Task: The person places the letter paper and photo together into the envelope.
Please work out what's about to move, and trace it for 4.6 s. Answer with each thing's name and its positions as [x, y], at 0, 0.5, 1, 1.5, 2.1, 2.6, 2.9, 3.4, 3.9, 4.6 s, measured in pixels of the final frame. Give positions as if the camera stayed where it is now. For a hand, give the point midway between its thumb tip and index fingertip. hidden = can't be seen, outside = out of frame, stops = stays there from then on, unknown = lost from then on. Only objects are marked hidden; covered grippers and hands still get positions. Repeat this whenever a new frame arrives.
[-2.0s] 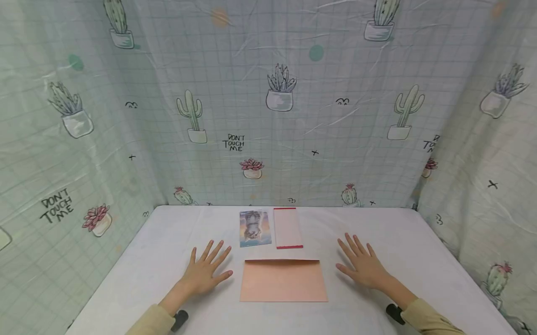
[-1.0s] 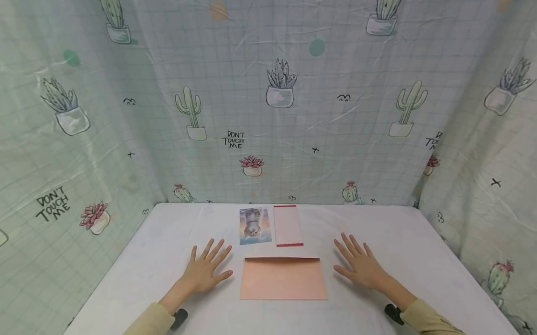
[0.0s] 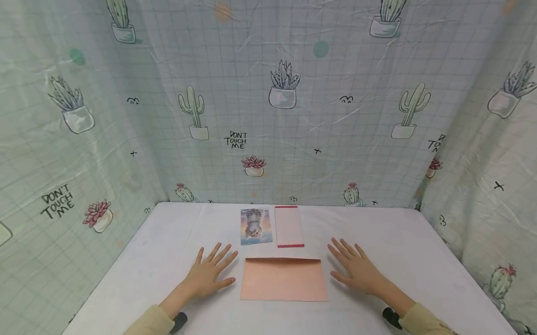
left hand: [234, 266] [240, 268] [250, 275] [257, 283] stops
right hand: [328, 260] [324, 263] [319, 270] [311, 277] [306, 282] [304, 284] [303, 283] [303, 283] stops

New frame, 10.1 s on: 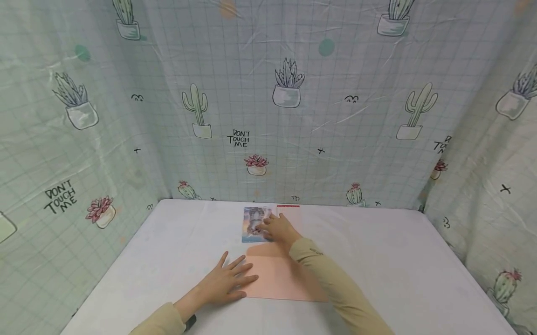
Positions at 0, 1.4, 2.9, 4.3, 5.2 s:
kitten photo: [258, 225] [259, 222] [265, 211] [301, 226] [300, 236]
right hand: [257, 232] [243, 232] [247, 219] [292, 206] [309, 224]

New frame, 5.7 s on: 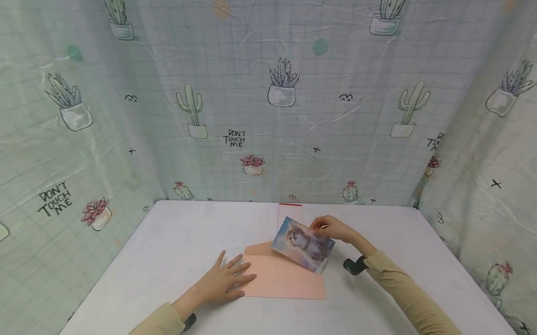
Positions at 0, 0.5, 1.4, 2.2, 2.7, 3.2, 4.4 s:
kitten photo: [303, 245] [306, 239] [306, 245] [309, 243] [310, 240] [313, 237] [303, 240]
right hand: [310, 233] [311, 226] [321, 233] [326, 231] [329, 228] [332, 222] [318, 220]

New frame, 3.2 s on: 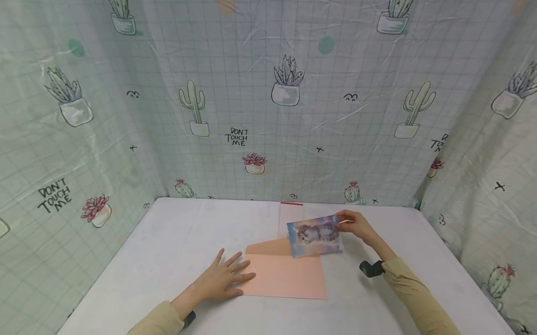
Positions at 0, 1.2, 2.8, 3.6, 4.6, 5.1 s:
kitten photo: [315, 236] [305, 240] [288, 247] [284, 251] [287, 257] [286, 260]
right hand: [334, 222] [320, 220] [304, 232] [301, 235] [305, 245] [305, 246]

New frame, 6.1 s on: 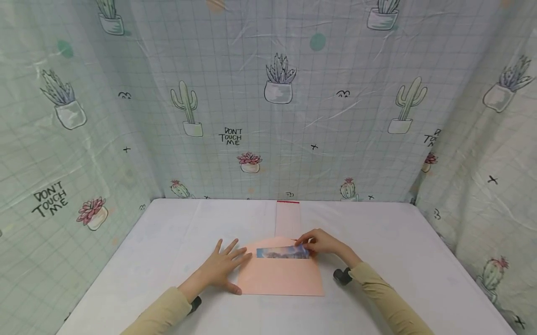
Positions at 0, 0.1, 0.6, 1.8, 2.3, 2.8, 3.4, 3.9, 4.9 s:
right hand: [299, 248] [298, 249] [298, 249] [280, 257] [281, 262] [280, 266] [280, 265] [284, 255] [288, 229]

